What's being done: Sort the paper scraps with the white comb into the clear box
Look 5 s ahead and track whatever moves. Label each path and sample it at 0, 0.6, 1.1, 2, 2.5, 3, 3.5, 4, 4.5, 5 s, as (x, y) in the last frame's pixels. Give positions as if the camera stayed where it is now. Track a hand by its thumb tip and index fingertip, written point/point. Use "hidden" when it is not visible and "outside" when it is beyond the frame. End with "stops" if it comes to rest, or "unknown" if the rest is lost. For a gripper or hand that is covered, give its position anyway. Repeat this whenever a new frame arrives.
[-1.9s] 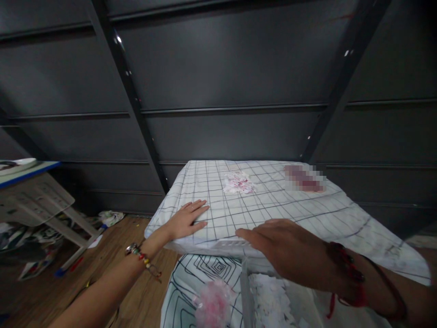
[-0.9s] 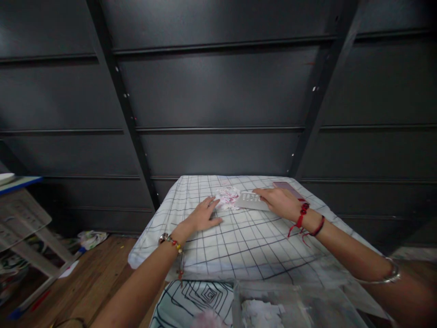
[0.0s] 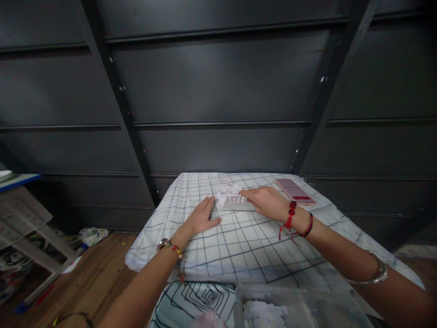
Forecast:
white comb: (238, 202) (233, 198) (234, 203) (233, 203) (240, 208) (242, 208) (238, 210) (239, 218) (222, 243) (215, 260)
left hand: (220, 220)/(215, 197) (210, 210)/(206, 196) (210, 210)/(208, 198) (209, 211)/(212, 200) (209, 211)/(211, 201) (198, 223)/(197, 209) (194, 224)/(195, 213) (192, 223)/(195, 216) (189, 241)/(192, 226) (189, 241)/(192, 226)
right hand: (254, 199)/(241, 197) (246, 197)/(237, 195) (248, 199)/(237, 197) (245, 199)/(238, 198) (253, 202)/(246, 202) (258, 206)/(246, 204) (255, 208)/(243, 208) (257, 218)/(242, 215) (248, 243)/(226, 233) (240, 264)/(222, 256)

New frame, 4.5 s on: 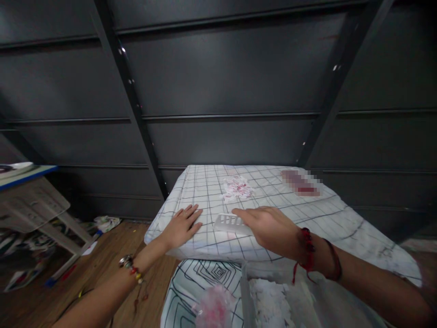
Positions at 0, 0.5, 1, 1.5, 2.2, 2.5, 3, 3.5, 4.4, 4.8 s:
white comb: (232, 223) (226, 237) (228, 235) (242, 189) (248, 193) (248, 190) (246, 191) (248, 190) (241, 194) (241, 196)
left hand: (200, 224)/(202, 212) (200, 224)/(202, 212) (200, 224)/(202, 211) (218, 192)/(217, 183) (219, 196)/(217, 189) stops
right hand: (256, 223)/(235, 215) (249, 241)/(232, 234) (252, 232)/(235, 228) (252, 184)/(245, 182) (258, 184)/(249, 184) (257, 184)/(249, 183) (257, 185)/(248, 184) (261, 187)/(252, 185) (258, 191)/(246, 189) (258, 193)/(246, 191)

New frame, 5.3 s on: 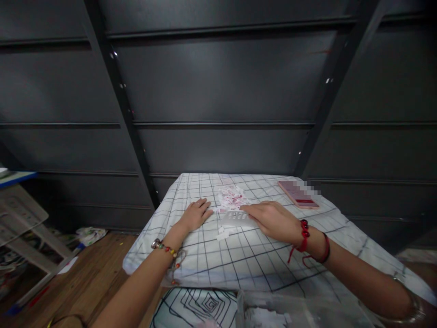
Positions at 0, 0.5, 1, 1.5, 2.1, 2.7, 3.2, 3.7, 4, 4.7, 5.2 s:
white comb: (238, 219) (234, 228) (250, 248) (260, 255) (278, 252) (283, 252) (244, 200) (241, 204) (243, 206) (241, 211) (239, 212)
small bunch of white paper scraps: (224, 233) (225, 247) (239, 258) (250, 267) (263, 271) (279, 287) hidden hidden hidden hidden hidden
left hand: (212, 212)/(211, 204) (206, 230)/(205, 218) (205, 240)/(204, 223) (232, 253)/(238, 237) (243, 256)/(248, 237) (241, 252)/(247, 233) (213, 209)/(210, 199) (210, 210)/(209, 203) (210, 210)/(209, 203) (212, 216)/(222, 216) (213, 216)/(220, 213)
right hand: (255, 216)/(242, 213) (254, 216)/(243, 222) (265, 224)/(258, 234) (285, 235)/(272, 244) (310, 251)/(293, 255) (315, 246)/(298, 252) (257, 197)/(243, 190) (257, 202)/(243, 198) (259, 202)/(245, 199) (259, 206)/(245, 202) (257, 206)/(242, 203)

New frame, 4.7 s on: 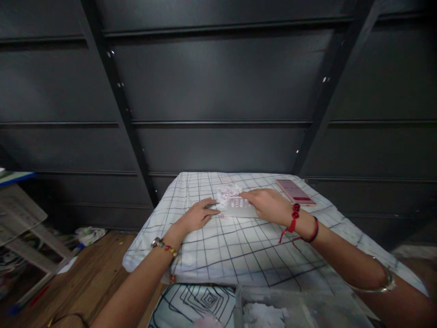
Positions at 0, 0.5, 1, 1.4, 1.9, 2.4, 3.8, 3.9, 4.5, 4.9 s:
white comb: (239, 208) (237, 209) (243, 211) (245, 215) (235, 225) (210, 276) (229, 203) (229, 204) (227, 209) (226, 208)
pile of pink and white paper scraps: (229, 194) (228, 194) (230, 198) (230, 198) (230, 198) (230, 198) (225, 194) (225, 194) (224, 201) (224, 201)
left hand: (211, 214)/(221, 213) (212, 213)/(218, 211) (211, 212)/(217, 205) (193, 225)/(195, 212) (187, 229)/(189, 219) (187, 229)/(189, 219) (207, 215)/(213, 208) (207, 215)/(213, 208) (203, 211)/(205, 205) (194, 231)/(197, 216)
right hand: (257, 203)/(242, 200) (254, 203)/(240, 201) (261, 205)/(247, 204) (270, 217)/(250, 209) (260, 230)/(239, 220) (230, 275)/(213, 265) (242, 201)/(229, 195) (243, 201)/(229, 195) (241, 205)/(227, 199) (243, 206)/(228, 201)

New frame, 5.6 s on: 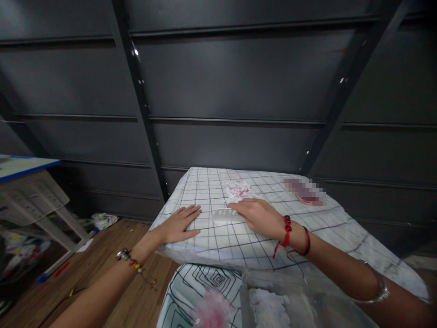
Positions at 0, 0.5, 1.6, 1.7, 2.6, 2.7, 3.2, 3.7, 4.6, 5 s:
white comb: (228, 216) (231, 240) (244, 192) (244, 189) (256, 197) (254, 194) (256, 194) (251, 201) (248, 223) (245, 246)
left hand: (198, 233)/(203, 212) (198, 232)/(203, 212) (221, 205)/(217, 194) (221, 205)/(217, 194) (221, 205)/(217, 195) (221, 205)/(217, 195) (221, 205)/(217, 195) (220, 205)/(217, 195) (207, 226)/(210, 213) (206, 229)/(209, 215)
right hand: (245, 214)/(228, 210) (257, 237)/(234, 232) (254, 190)/(244, 188) (255, 188)/(246, 183) (267, 192)/(254, 190) (266, 191)/(254, 189) (269, 190)/(257, 188) (264, 196)/(251, 192) (267, 222)/(249, 218) (265, 244)/(248, 240)

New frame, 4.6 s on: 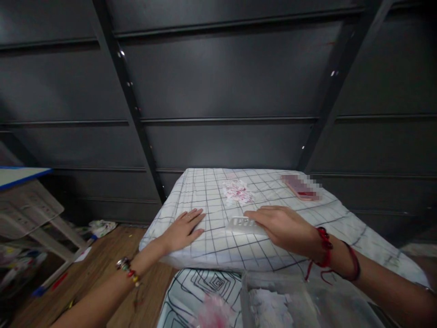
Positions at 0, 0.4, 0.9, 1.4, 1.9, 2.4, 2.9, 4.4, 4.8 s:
white comb: (244, 225) (242, 250) (261, 195) (251, 179) (240, 180) (253, 179) (258, 181) (260, 183) (262, 183)
left hand: (203, 230)/(207, 216) (202, 233)/(206, 218) (213, 217)/(209, 201) (221, 192)/(217, 179) (217, 193)/(217, 186) stops
right hand: (263, 222)/(246, 220) (262, 247)/(244, 243) (274, 191)/(262, 187) (266, 176)/(253, 171) (254, 174)/(240, 170) (260, 174)/(253, 172) (264, 174)/(259, 174) (267, 174)/(261, 175) (269, 173)/(263, 175)

